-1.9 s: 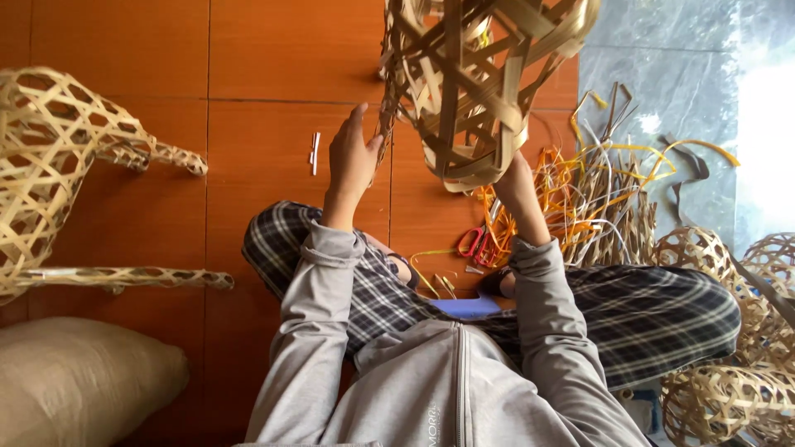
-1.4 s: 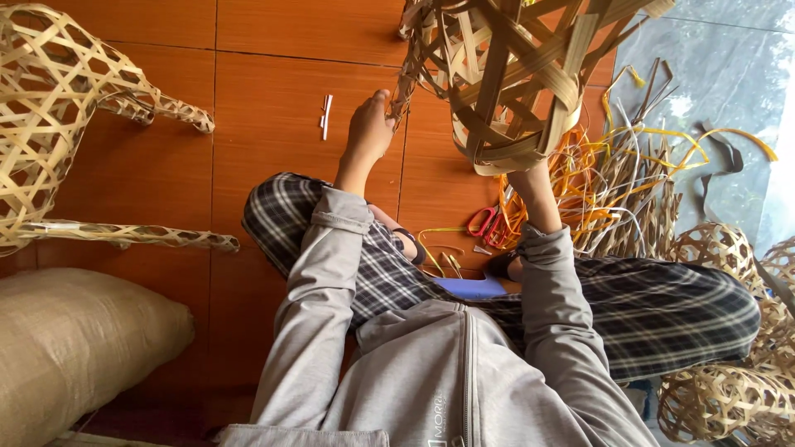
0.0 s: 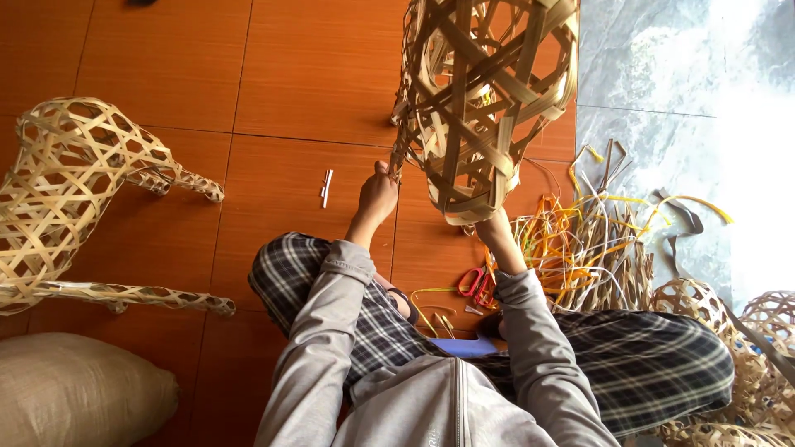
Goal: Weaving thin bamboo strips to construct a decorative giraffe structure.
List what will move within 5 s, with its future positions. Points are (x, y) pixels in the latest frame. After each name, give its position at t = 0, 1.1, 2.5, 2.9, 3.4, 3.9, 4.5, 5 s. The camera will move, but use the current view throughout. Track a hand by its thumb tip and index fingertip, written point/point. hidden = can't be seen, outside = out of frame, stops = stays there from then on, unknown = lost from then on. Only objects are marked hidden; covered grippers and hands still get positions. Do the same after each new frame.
woven bamboo giraffe with head: (470, 106) (482, 114) (437, 115) (452, 121) (467, 117) (458, 115) (434, 111) (439, 124)
left hand: (392, 172)/(386, 169) (404, 172)/(397, 156) (382, 136)/(394, 131) (401, 116)/(403, 107) (404, 114)/(409, 113) (401, 105)/(412, 105) (377, 149)/(389, 135) (378, 163)/(397, 159)
right hand: (468, 205)/(462, 199) (471, 193)/(468, 194) (550, 182)/(552, 187) (532, 112)/(530, 115) (533, 106)/(529, 103) (531, 189)/(528, 188) (499, 203)/(520, 193) (493, 204)/(502, 206)

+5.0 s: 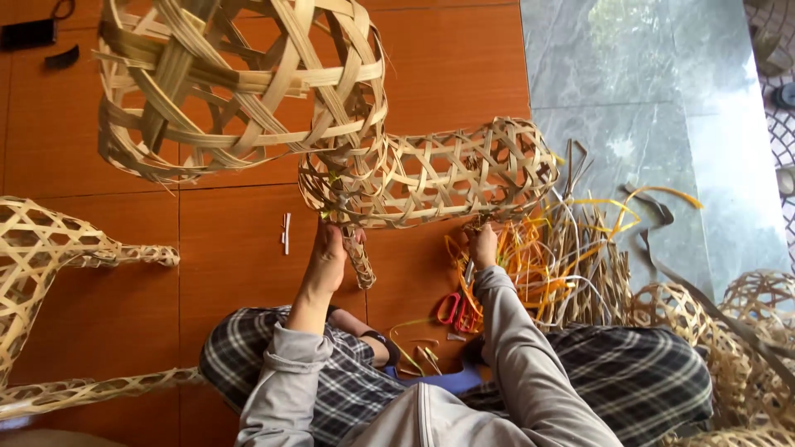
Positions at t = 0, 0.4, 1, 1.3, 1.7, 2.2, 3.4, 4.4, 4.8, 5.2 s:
left hand: (328, 227)/(350, 215) (339, 229)/(351, 210) (345, 217)/(338, 191) (319, 216)/(316, 201) (315, 214)/(315, 205) (317, 216)/(321, 210) stops
right hand: (465, 226)/(475, 226) (471, 232)/(495, 226) (444, 282)/(451, 282) (439, 283)/(440, 283) stops

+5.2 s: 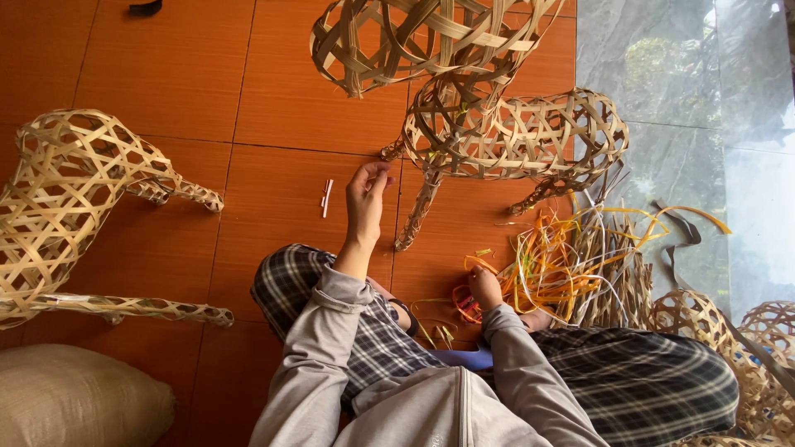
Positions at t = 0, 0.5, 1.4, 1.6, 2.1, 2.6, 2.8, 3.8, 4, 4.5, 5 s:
woven bamboo giraffe with head: (487, 125) (487, 125) (487, 125) (487, 125) (487, 125) (487, 125) (487, 125) (470, 118) (459, 119) (449, 128) (483, 118)
red-handled scissors: (467, 302) (467, 302) (467, 302) (467, 302) (469, 297) (464, 288) (452, 266) stops
left hand: (385, 173)/(389, 168) (384, 173)/(389, 168) (385, 173)/(389, 168) (385, 171)/(390, 166) (405, 176)/(407, 169) (412, 183)/(409, 167) (410, 184)/(410, 170) (411, 173)/(404, 152) (409, 169)/(402, 145) (405, 173)/(400, 153) (410, 177)/(397, 149)
right hand: (470, 272)/(472, 272) (469, 272)/(471, 272) (471, 273)/(473, 271) (474, 273)/(472, 265) (472, 275)/(475, 264) (450, 219)/(460, 233) (434, 200)/(440, 200) (481, 165)/(499, 145) (475, 177)/(470, 166) (476, 175)/(477, 158) (481, 194)/(487, 169)

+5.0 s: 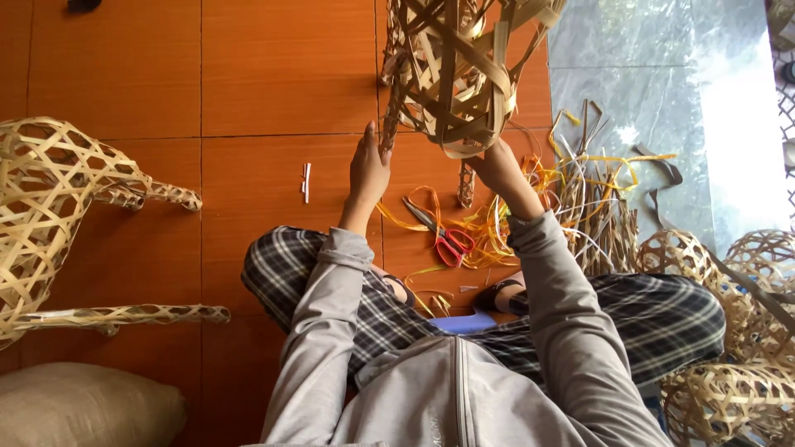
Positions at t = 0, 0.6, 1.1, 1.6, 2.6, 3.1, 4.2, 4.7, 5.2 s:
woven bamboo giraffe with head: (450, 68) (455, 52) (452, 61) (456, 70) (471, 56) (467, 59) (478, 53) (467, 51) (463, 54)
left hand: (387, 146)/(369, 119) (398, 146)/(377, 125) (397, 137)/(387, 132) (392, 150)/(368, 122) (391, 136)/(385, 123) (394, 150)/(374, 130) (396, 156)/(395, 123) (393, 166)/(382, 154) (394, 181)/(384, 168)
right hand: (461, 154)/(464, 127) (463, 159)/(472, 125) (464, 150)/(467, 140) (468, 163)/(479, 131) (469, 148)/(473, 147) (467, 160)/(478, 131) (400, 147)/(414, 136) (432, 239)/(430, 217) (441, 247)/(439, 248)

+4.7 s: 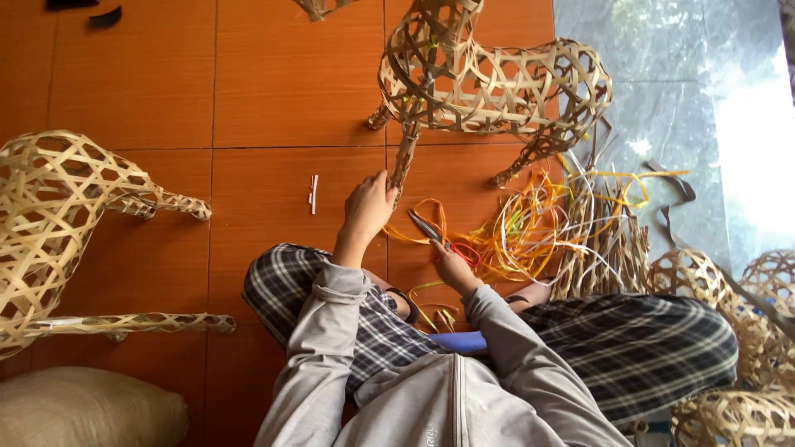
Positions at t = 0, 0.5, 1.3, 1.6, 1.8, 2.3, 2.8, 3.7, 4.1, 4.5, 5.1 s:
woven bamboo giraffe with head: (470, 81) (463, 81) (448, 78) stops
thin orange strip: hidden (443, 233) (433, 226) (409, 226) (411, 222) (409, 224) (409, 224) (414, 223) (414, 228) (411, 232) (421, 228)
left hand: (396, 189)/(385, 177) (396, 203)/(387, 190) (404, 210)/(400, 190) (409, 212)/(405, 201) (408, 214)/(405, 208) (408, 213)/(404, 202) (409, 215)/(405, 202) (414, 223)/(412, 212) (415, 225)/(413, 226) (411, 228)/(407, 228) (421, 226)/(418, 224)
right hand: (434, 259)/(433, 236) (443, 266)/(442, 266) (408, 260)/(412, 263) (407, 239)/(409, 246) (413, 227)/(415, 232) (413, 231)/(413, 234) (412, 233)/(413, 237) (415, 237)/(415, 240) (414, 235)/(414, 240) (411, 237)/(412, 243) (420, 233)/(417, 237)

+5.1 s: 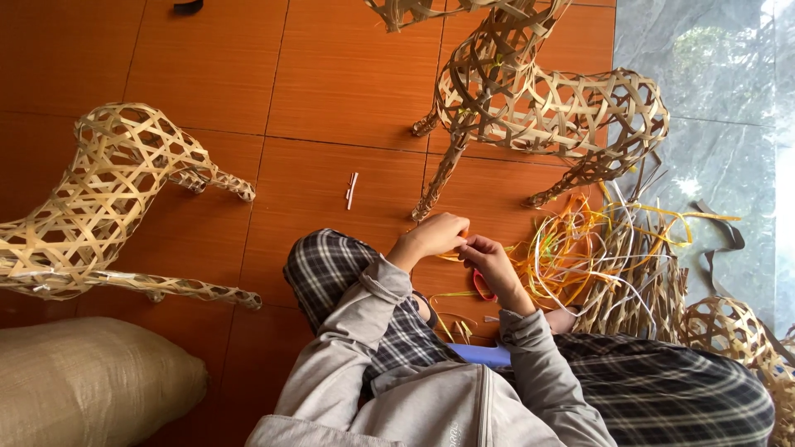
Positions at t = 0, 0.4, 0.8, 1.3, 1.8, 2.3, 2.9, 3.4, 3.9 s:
thin orange strip: (463, 240) (471, 233) (476, 234) (486, 227) (484, 233) (483, 233) (487, 232) (486, 226) (494, 233)
left hand: (464, 238)/(460, 235) (465, 233)/(475, 222) (465, 229)/(485, 205) (487, 230)/(479, 223) (481, 229)/(478, 227) (483, 230)/(477, 227) (480, 231)/(475, 227) (481, 230)/(476, 227) (494, 242)/(483, 235)
right hand: (462, 245)/(458, 248) (466, 240)/(463, 244) (477, 236)/(477, 238) (484, 230)/(483, 235) (486, 233)/(485, 235) (483, 233)/(481, 236) (483, 235)/(481, 238) (483, 235)/(485, 237) (492, 232)/(492, 231)

